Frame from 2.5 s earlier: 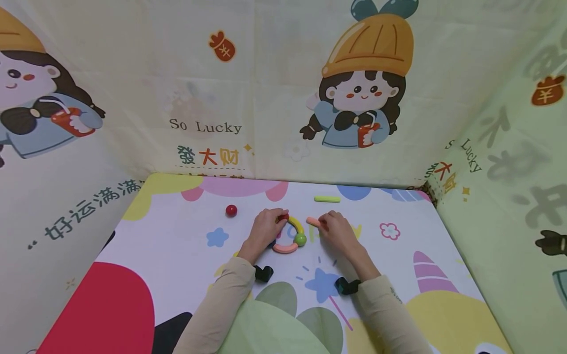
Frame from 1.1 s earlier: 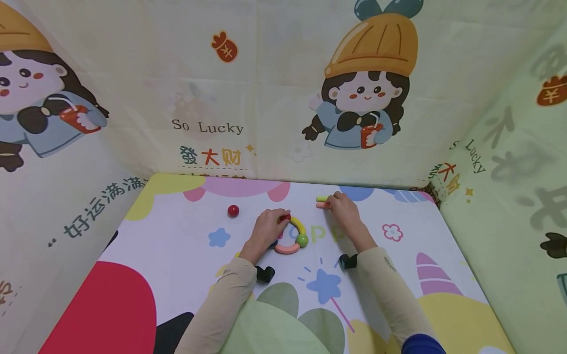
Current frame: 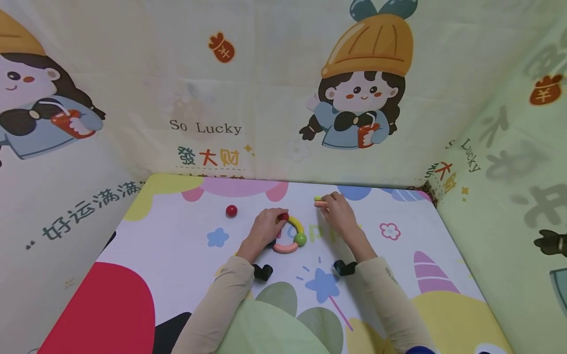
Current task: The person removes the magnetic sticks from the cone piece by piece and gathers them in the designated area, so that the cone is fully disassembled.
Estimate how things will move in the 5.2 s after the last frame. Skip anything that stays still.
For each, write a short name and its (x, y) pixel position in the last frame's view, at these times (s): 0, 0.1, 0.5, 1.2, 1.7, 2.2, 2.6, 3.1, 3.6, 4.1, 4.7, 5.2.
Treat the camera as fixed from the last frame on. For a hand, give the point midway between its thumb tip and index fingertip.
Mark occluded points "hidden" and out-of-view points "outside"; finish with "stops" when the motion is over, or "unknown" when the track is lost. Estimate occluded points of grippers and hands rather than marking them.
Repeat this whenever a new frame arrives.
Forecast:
straight yellow magnetic stick: hidden hidden (260, 258) (264, 265) (266, 267) (269, 276) (277, 284) (302, 278) (301, 256) (301, 256) (301, 254) (302, 251)
curved pink magnetic stick: (285, 249) (285, 249) (291, 251) (295, 248) (293, 250) (293, 245) (293, 241) (291, 232) stops
green magnetic ball: (300, 239) (301, 239) (302, 236) (300, 232) (297, 230) (294, 229) (290, 228) (278, 224) stops
assembly of curved yellow sticks with red and blue balls: (284, 217) (284, 217) (279, 219) (272, 224) (270, 227) (266, 232) (263, 238) (260, 246) (260, 248) (267, 246) (259, 250) (259, 249)
left hand: (287, 218) (286, 218) (282, 220) (275, 225) (272, 228) (266, 233) (263, 239) (262, 248) (262, 250) (280, 247) (296, 251) (296, 251)
right hand: (322, 207) (321, 208) (317, 215) (308, 229) (295, 245) (284, 254) (280, 260) (292, 256) (296, 254) stops

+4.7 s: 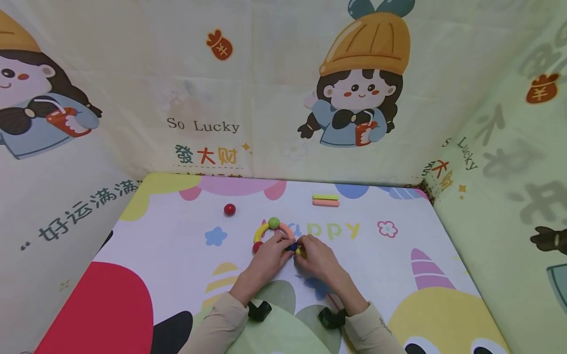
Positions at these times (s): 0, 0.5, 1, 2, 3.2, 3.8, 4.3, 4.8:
straight yellow magnetic stick: (299, 252) (301, 249) (304, 249) (313, 242) (321, 211) (320, 207) (321, 207) (326, 208)
right hand: (296, 254) (298, 252) (300, 252) (316, 246) (325, 211) (326, 207) (326, 209) (318, 217)

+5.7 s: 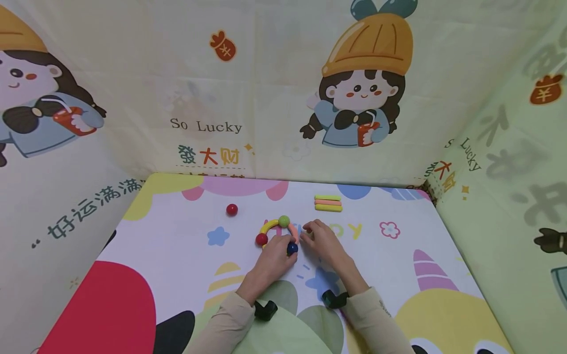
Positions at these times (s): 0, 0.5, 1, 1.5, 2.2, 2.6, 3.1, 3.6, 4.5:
left hand: (295, 250) (293, 254) (292, 254) (290, 257) (281, 267) (268, 268) (256, 269) (242, 269) (238, 266)

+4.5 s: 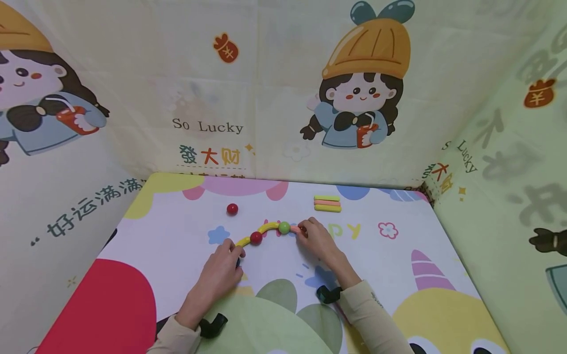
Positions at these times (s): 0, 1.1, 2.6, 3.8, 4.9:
curved pink magnetic stick: (296, 230) (295, 229) (293, 229) (306, 227) (334, 218)
left hand: (239, 265) (284, 230) stops
right hand: (297, 233) (294, 231) (291, 230) (306, 231) (336, 223)

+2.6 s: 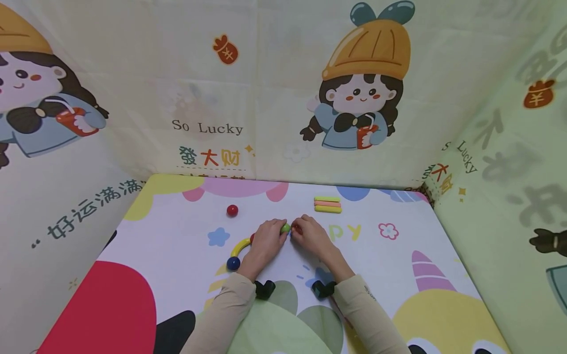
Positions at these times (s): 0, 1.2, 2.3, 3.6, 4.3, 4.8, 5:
curved pink magnetic stick: (293, 230) (306, 228) (334, 219) (340, 217) (339, 217) (341, 220) (342, 222)
assembly of curved yellow sticks with red and blue balls: (252, 239) (252, 239) (252, 238) hidden (252, 239) (243, 246) (241, 247)
right hand: (292, 231) (307, 232) (336, 224) (342, 221) (342, 215) (321, 219) (312, 222)

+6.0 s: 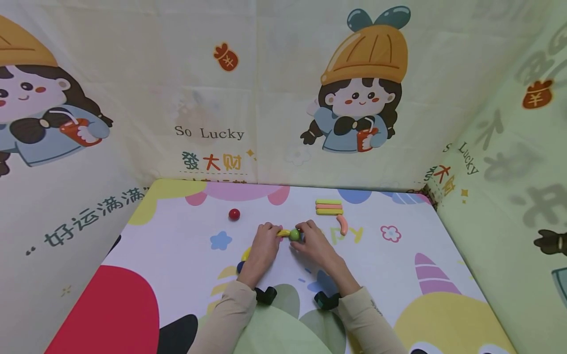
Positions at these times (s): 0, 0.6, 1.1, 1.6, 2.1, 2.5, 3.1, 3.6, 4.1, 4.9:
green magnetic ball: (294, 235) (295, 235) (295, 234) (295, 234) (296, 234) (306, 225) (332, 210) (347, 205) (352, 206) (353, 207)
right hand: (292, 238) (289, 236) (290, 237) (290, 236) (293, 236) (303, 226) (330, 209) (346, 205) (351, 206) (352, 207)

